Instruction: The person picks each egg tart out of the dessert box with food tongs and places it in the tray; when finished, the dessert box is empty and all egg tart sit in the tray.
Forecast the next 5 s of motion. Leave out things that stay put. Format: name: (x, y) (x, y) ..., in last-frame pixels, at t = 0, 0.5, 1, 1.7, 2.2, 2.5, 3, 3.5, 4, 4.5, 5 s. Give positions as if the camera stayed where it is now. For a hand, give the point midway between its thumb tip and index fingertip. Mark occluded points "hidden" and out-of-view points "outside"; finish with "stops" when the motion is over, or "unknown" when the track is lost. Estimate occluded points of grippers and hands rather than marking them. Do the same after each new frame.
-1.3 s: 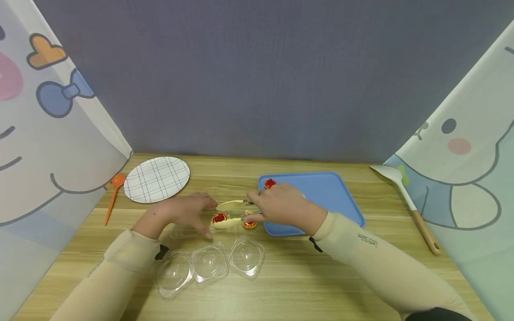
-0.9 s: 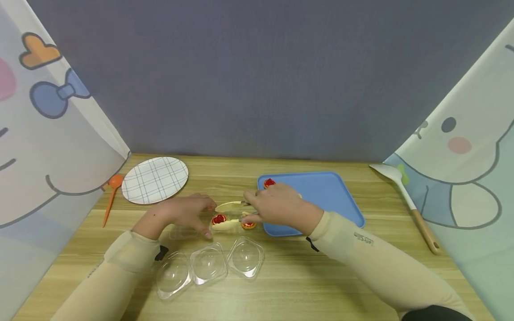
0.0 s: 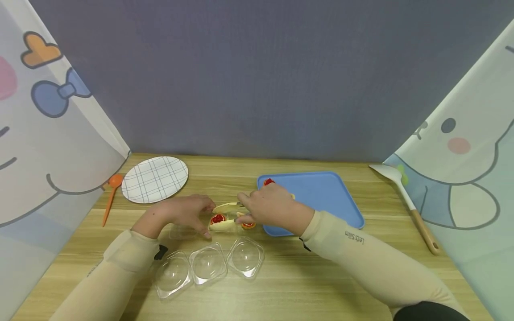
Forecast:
cream-tipped food tongs: (239, 213) (238, 214) (239, 213) (251, 202) (267, 193) (283, 187) (306, 182) (308, 185) (308, 185) (309, 186) (301, 190)
egg tart with red topping: (218, 220) (218, 220) (218, 219) (227, 206) (244, 194) (259, 187) (284, 179) (286, 183) stops
left hand: (209, 227) (209, 227) (208, 229) (208, 228) (208, 228) (208, 228) (209, 228) (209, 228) (208, 228) (209, 228) (215, 212)
right hand: (242, 217) (243, 218) (245, 218) (258, 210) (276, 201) (291, 196) (312, 190) (312, 190) (312, 190) (315, 192) (310, 196)

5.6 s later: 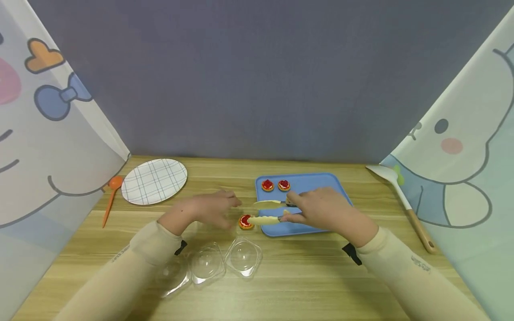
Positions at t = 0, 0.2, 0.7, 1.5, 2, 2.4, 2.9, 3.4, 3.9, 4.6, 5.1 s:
cream-tipped food tongs: (284, 211) (282, 213) (275, 215) (269, 216) (276, 214) (289, 207) (297, 204) (299, 203) (300, 202) (299, 199) (299, 198)
egg tart with red topping: (246, 222) (246, 222) (246, 222) (246, 221) (249, 216) (261, 207) (270, 204) (274, 203) (277, 202) (277, 197) (277, 196)
right hand: (290, 217) (287, 220) (281, 222) (276, 222) (281, 220) (294, 213) (303, 209) (306, 209) (306, 207) stops

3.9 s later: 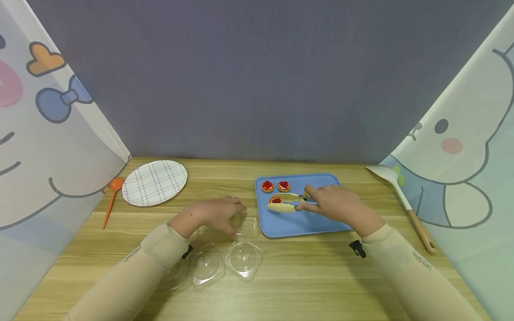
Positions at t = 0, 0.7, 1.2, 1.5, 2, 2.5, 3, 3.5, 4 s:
cream-tipped food tongs: (300, 202) (299, 200) (298, 198) (299, 198) (298, 198) (312, 190) (344, 181) (369, 188) (379, 194)
right hand: (306, 207) (305, 205) (305, 203) (304, 202) (307, 204) (320, 196) (352, 182) (380, 187) (392, 192)

